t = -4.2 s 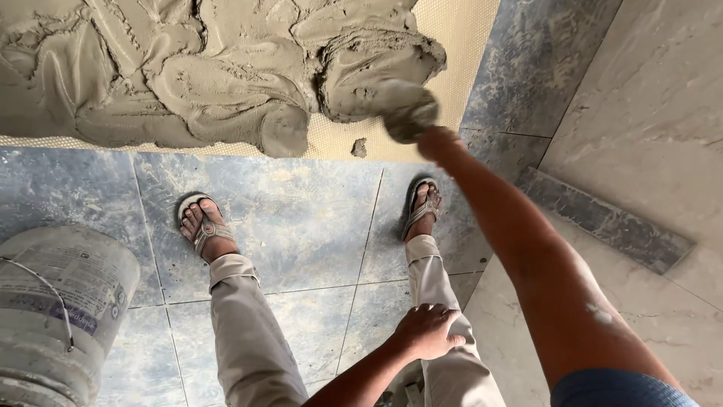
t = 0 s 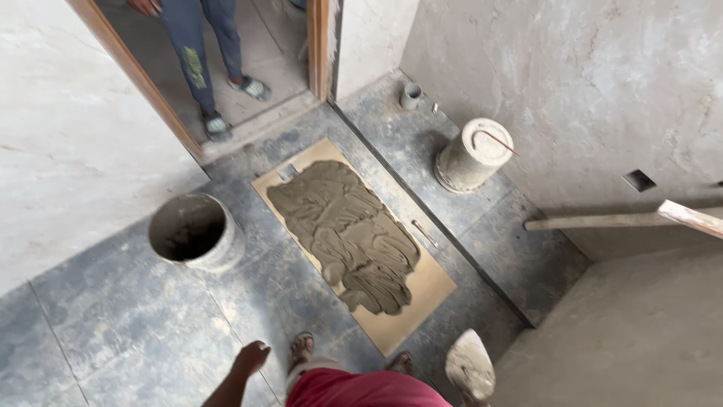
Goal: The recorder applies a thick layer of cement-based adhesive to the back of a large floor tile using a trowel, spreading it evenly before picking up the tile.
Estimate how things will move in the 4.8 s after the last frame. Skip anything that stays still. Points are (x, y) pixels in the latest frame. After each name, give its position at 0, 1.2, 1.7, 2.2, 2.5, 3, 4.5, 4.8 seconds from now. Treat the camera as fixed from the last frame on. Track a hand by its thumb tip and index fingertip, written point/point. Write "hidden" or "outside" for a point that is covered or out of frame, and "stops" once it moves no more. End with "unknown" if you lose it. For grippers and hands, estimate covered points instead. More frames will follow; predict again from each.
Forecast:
metal trowel with wooden handle: (470, 367) (377, 276) (390, 275) (421, 282) (399, 284) (420, 271) (397, 288) (416, 301)
left hand: (276, 346)/(268, 344) (388, 389)/(383, 381) (395, 388)/(392, 385) (399, 392)/(396, 391) (402, 395)/(398, 395) (402, 399)/(398, 400) (405, 396)/(402, 399) (407, 396)/(404, 399)
right hand: (463, 384)/(468, 367) (377, 286)/(373, 292) (379, 289)/(384, 296) (408, 303)/(408, 309) (395, 290)/(391, 292) (412, 283)/(418, 288) (413, 294)/(413, 302) (417, 316)/(419, 324)

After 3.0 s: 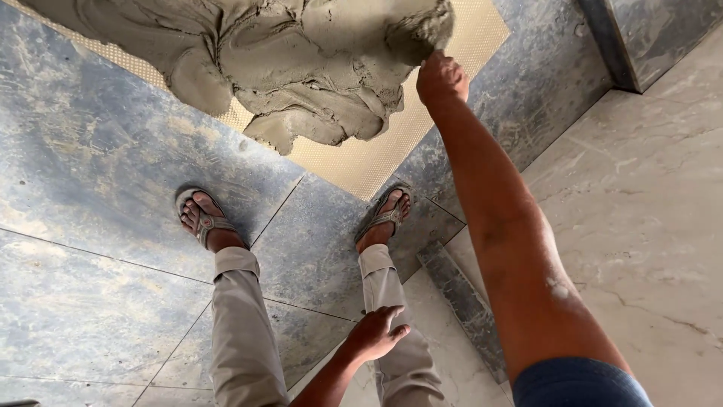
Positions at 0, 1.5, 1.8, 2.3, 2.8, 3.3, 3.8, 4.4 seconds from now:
metal trowel with wooden handle: (427, 29) (373, 79) (413, 89) (429, 112) (422, 137) (349, 143) (282, 139) (340, 149)
left hand: (408, 329)/(399, 309) (411, 323)/(404, 305) (415, 327)/(408, 309) (417, 328)/(409, 308) (417, 331)/(410, 311) (421, 330)/(414, 311) (432, 330)/(429, 321) (436, 326)/(429, 303)
right hand: (409, 70)/(420, 77) (410, 91)/(410, 105) (414, 123)/(419, 134) (409, 172)/(412, 167) (418, 177)/(425, 185) (369, 167)/(377, 170) (298, 165)/(296, 182) (370, 156)/(387, 161)

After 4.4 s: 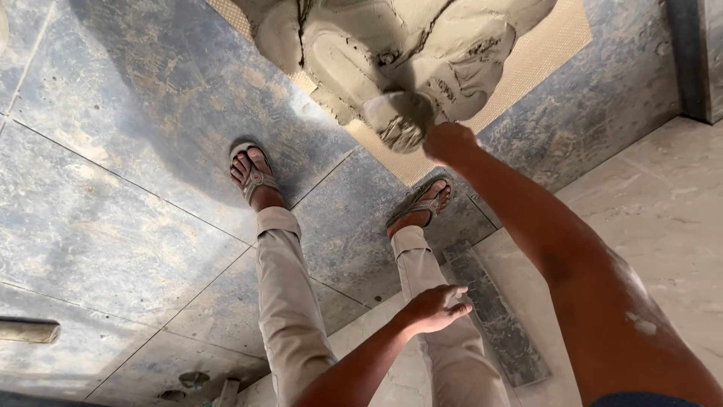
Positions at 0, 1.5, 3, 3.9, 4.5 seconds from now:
metal trowel with wooden handle: (400, 121) (339, 133) outside outside (596, 86)
left hand: (471, 309)/(463, 287) (400, 305)/(388, 288) (240, 196)/(272, 157) (381, 262)/(381, 229) (414, 301)/(404, 279)
right hand: (430, 133)/(445, 141) (355, 186)/(357, 180) outside outside (501, 130)/(514, 134)

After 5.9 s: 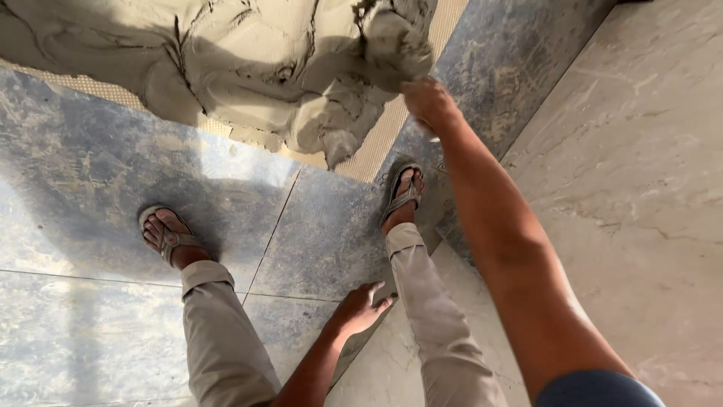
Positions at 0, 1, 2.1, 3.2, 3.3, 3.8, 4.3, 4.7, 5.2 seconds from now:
metal trowel with wooden handle: (398, 52) (431, 40) (475, 68) (417, 108) (409, 141) (411, 58) (425, 94) (390, 154) (374, 179)
left hand: (391, 299)/(379, 281) (389, 295)/(379, 281) (392, 290)/(386, 278) (393, 290)/(389, 279) (394, 288)/(390, 277) (393, 286)/(389, 275) (392, 283)/(388, 274) (391, 282)/(386, 274) (391, 297)/(381, 283)
right hand: (405, 81)/(414, 94) (456, 58)/(465, 71) (482, 65)/(479, 82) (438, 132)/(447, 148) (432, 160)/(444, 170) (432, 80)/(441, 99) (440, 123)/(452, 132) (413, 177)/(428, 173) (380, 212)/(381, 222)

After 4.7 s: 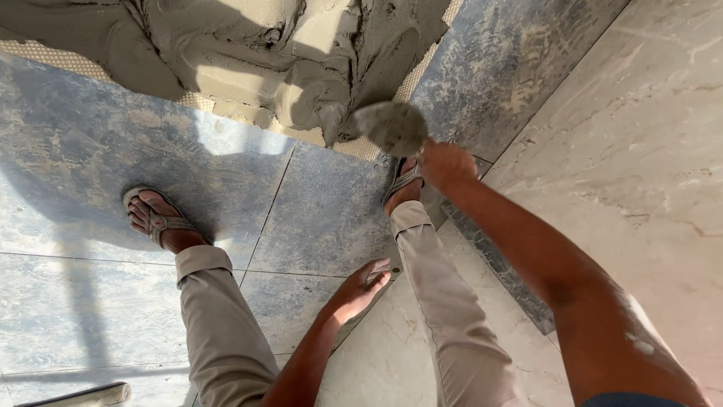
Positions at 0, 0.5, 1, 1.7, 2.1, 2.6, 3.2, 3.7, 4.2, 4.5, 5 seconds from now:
metal trowel with wooden handle: (393, 129) (376, 156) (347, 189) (357, 152) (344, 164) (291, 179) outside outside outside outside outside
left hand: (391, 273)/(387, 261) (391, 287)/(381, 269) (384, 315)/(373, 302) (386, 314)/(376, 293) (375, 325)/(371, 310) (351, 319)/(334, 324) outside outside outside outside outside
right hand: (418, 155)/(435, 150) (382, 192)/(383, 203) (346, 219)/(343, 227) (357, 186)/(363, 196) (336, 193)/(333, 202) (304, 223)/(309, 235) outside outside outside outside outside

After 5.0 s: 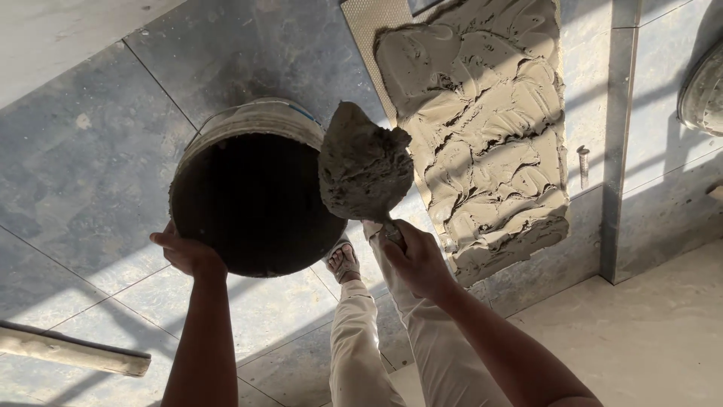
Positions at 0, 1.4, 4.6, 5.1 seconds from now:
metal trowel with wooden handle: (364, 167) (474, 29) (485, 3) (460, 1)
white plastic adhesive bucket: (260, 190) (238, 196) hidden (249, 184)
left hand: (147, 239)/(182, 212) (113, 279)/(130, 257) unknown
right hand: (386, 241)/(388, 239) (475, 31)/(472, 41) (488, 9)/(486, 15) (470, 14)/(467, 25)

